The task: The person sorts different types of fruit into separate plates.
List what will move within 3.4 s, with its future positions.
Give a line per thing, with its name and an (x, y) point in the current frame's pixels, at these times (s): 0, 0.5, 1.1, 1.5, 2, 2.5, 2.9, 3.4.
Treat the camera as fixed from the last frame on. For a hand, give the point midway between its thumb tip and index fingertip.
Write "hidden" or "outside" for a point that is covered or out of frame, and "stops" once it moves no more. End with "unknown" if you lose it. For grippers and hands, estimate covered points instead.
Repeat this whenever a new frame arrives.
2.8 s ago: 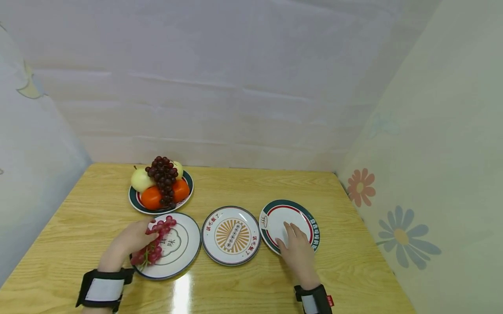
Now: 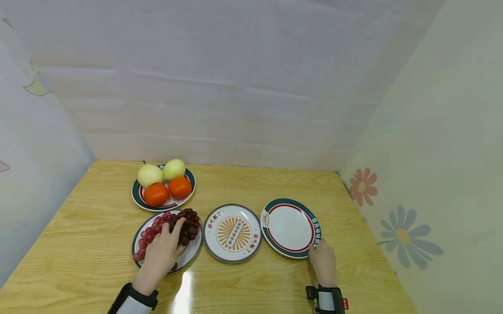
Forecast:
orange persimmon: (156, 194) (156, 194) (156, 194) (156, 194) (156, 194) (160, 194) (160, 195) (192, 194)
left hand: (189, 233) (192, 235) (193, 235) (183, 222) (167, 187) (168, 193) (168, 193) (196, 192)
right hand: (321, 246) (320, 246) (320, 245) (320, 245) (320, 246) (321, 245) (318, 236) (272, 214)

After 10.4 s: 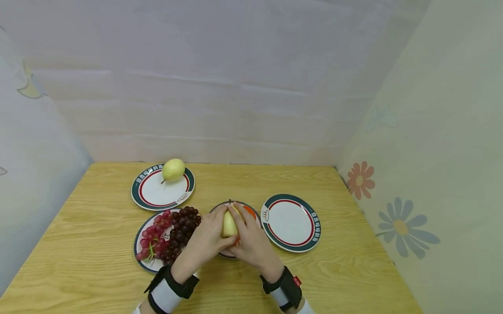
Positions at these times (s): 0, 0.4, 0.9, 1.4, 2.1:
pale yellow pear: hidden (236, 222) (301, 210) (304, 217) (310, 223)

